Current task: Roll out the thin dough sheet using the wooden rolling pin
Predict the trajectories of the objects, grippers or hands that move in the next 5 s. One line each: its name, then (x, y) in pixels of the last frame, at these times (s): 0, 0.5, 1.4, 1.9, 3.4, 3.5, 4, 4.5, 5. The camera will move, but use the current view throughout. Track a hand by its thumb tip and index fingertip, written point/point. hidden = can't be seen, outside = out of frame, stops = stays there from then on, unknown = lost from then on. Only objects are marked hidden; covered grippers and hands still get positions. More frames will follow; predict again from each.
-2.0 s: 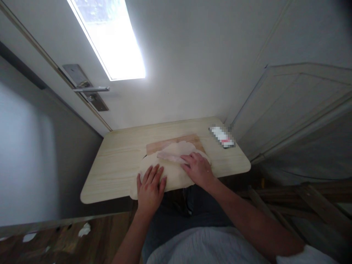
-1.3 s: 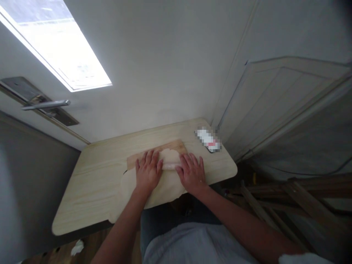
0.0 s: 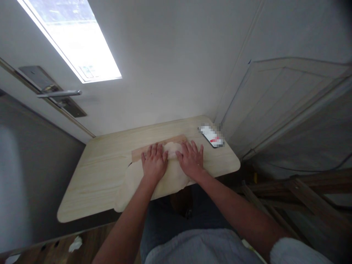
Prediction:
wooden rolling pin: (172, 155) (172, 147) (171, 144) (172, 150) (169, 137) (168, 137) (172, 148) (172, 148) (169, 135)
left hand: (167, 153)/(162, 145) (166, 143)/(162, 137) (166, 139)/(163, 134) (168, 147)/(164, 141) (164, 134)/(162, 131) (164, 133)/(162, 130) (168, 148)/(165, 141) (168, 146)/(164, 139) (166, 131)/(163, 128)
right hand: (177, 152)/(182, 143) (177, 141)/(180, 135) (175, 137)/(179, 130) (176, 146)/(180, 138) (170, 132)/(175, 126) (171, 132)/(175, 126) (176, 145)/(179, 138) (174, 144)/(179, 137) (171, 131)/(175, 125)

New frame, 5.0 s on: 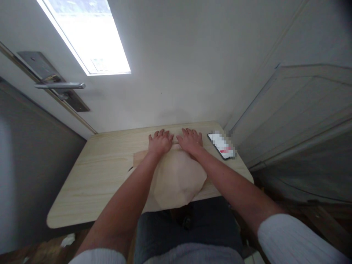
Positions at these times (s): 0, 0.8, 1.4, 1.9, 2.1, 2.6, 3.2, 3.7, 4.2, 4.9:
wooden rolling pin: (175, 140) (179, 167) (175, 144) (176, 142) (176, 148) (178, 161) (159, 171) (156, 162) (154, 154) (158, 170)
thin dough sheet: (171, 177) (171, 185) (170, 180) (172, 180) (170, 181) (170, 185) (165, 189) (167, 186) (164, 184) (162, 188)
left hand: (173, 136)/(170, 132) (176, 176)/(170, 159) (173, 141)/(170, 136) (172, 139)/(170, 134) (172, 144)/(170, 139) (174, 169)/(171, 163) (160, 182)/(151, 168) (151, 162)/(145, 153) (147, 151)/(145, 147) (154, 173)/(146, 160)
right hand: (178, 136)/(183, 130) (184, 175)/(189, 159) (178, 140)/(183, 134) (179, 138)/(183, 132) (180, 143)/(183, 137) (183, 165)/(186, 156) (167, 164)/(169, 152) (158, 152)/(160, 143) (154, 144)/(159, 137) (165, 164)/(169, 152)

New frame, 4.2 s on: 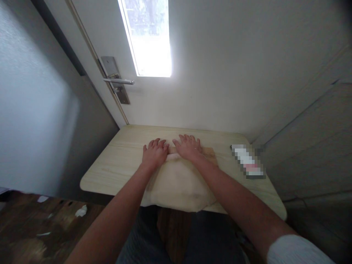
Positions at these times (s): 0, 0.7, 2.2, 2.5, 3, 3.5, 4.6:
wooden rolling pin: (172, 151) (175, 166) (175, 165) (175, 162) (176, 154) (176, 151) (175, 156)
left hand: (167, 146)/(166, 142) (170, 166)/(165, 154) (171, 169)/(169, 157) (170, 157)/(168, 149) (170, 147)/(167, 148) (170, 139)/(166, 142) (172, 151)/(169, 144)
right hand: (175, 141)/(180, 137) (182, 162)/(187, 152) (183, 162)/(188, 152) (182, 155)/(185, 146) (181, 141)/(186, 141) (180, 136)/(185, 138) (178, 149)/(184, 142)

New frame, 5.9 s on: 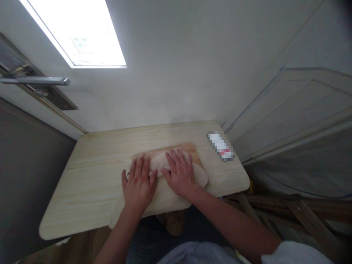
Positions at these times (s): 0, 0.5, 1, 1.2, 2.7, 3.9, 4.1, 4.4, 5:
wooden rolling pin: (159, 172) (155, 153) (154, 147) (155, 153) (160, 173) (158, 169) (161, 170) (176, 162) (170, 146)
thin dough sheet: (162, 189) (159, 186) (160, 184) (160, 187) (160, 188) (161, 189) (166, 188) (166, 188) (168, 182)
left hand: (154, 172)/(149, 159) (150, 149)/(147, 143) (149, 143)/(147, 141) (151, 150)/(147, 143) (156, 178)/(153, 163) (155, 173)/(152, 161) (152, 179)/(151, 172) (172, 169)/(168, 159) (167, 144)/(164, 137)
right hand: (162, 169)/(166, 154) (157, 147)/(161, 137) (156, 139)/(161, 132) (157, 147)/(162, 138) (164, 177)/(166, 160) (163, 172)/(164, 159) (170, 174)/(170, 167) (182, 166)/(183, 156) (175, 140)/(178, 131)

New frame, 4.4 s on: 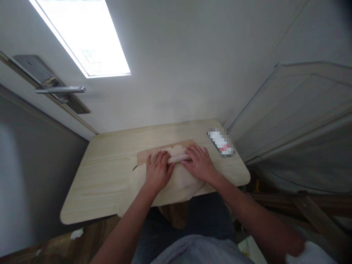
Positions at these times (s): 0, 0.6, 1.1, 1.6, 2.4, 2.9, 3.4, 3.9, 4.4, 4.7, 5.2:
wooden rolling pin: (177, 158) (172, 144) (175, 156) (177, 157) (174, 148) (177, 166) (193, 153) (196, 153) (159, 150) (147, 150) (155, 141)
thin dough sheet: (169, 180) (170, 176) (170, 180) (168, 180) (169, 176) (168, 180) (163, 179) (165, 179) (164, 182) (163, 183) (165, 180)
left hand: (173, 164)/(170, 156) (169, 142)/(166, 135) (172, 157)/(169, 146) (173, 162)/(170, 149) (172, 147)/(170, 140) (169, 178)/(169, 163) (130, 174)/(125, 175) (134, 176)/(131, 178) (134, 179)/(133, 184) (135, 177)/(136, 178) (131, 178)/(131, 179)
right hand: (183, 161)/(184, 153) (176, 138)/(179, 130) (180, 152)/(182, 143) (181, 160)/(185, 147) (177, 145)/(179, 137) (181, 170)/(181, 163) (192, 159)/(194, 157) (195, 160)/(199, 161) (162, 159)/(163, 154) (156, 159)/(155, 158) (163, 153)/(162, 151)

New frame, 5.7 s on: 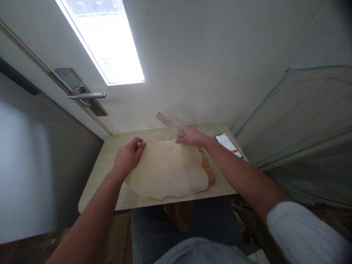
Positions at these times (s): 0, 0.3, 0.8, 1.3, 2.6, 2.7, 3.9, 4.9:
wooden rolling pin: (173, 126) (181, 134) (183, 134) (192, 142) (185, 149) (185, 152) (167, 155) (171, 159)
thin dough sheet: (167, 169) (169, 164) (162, 161) (161, 158) (174, 163) stops
left hand: (145, 145)/(143, 145) (152, 138)/(150, 138) (148, 138)/(143, 139) (136, 145)/(133, 148) (153, 175)/(153, 174) (153, 176)/(152, 174) (151, 157)/(150, 158) (165, 164)/(166, 158)
right hand: (177, 142)/(178, 140) (184, 145)/(184, 142) (186, 145)/(185, 143) (189, 151)/(189, 148) (187, 154)/(189, 151) (186, 156)/(189, 153) (174, 157)/(174, 153) (176, 163)/(177, 155)

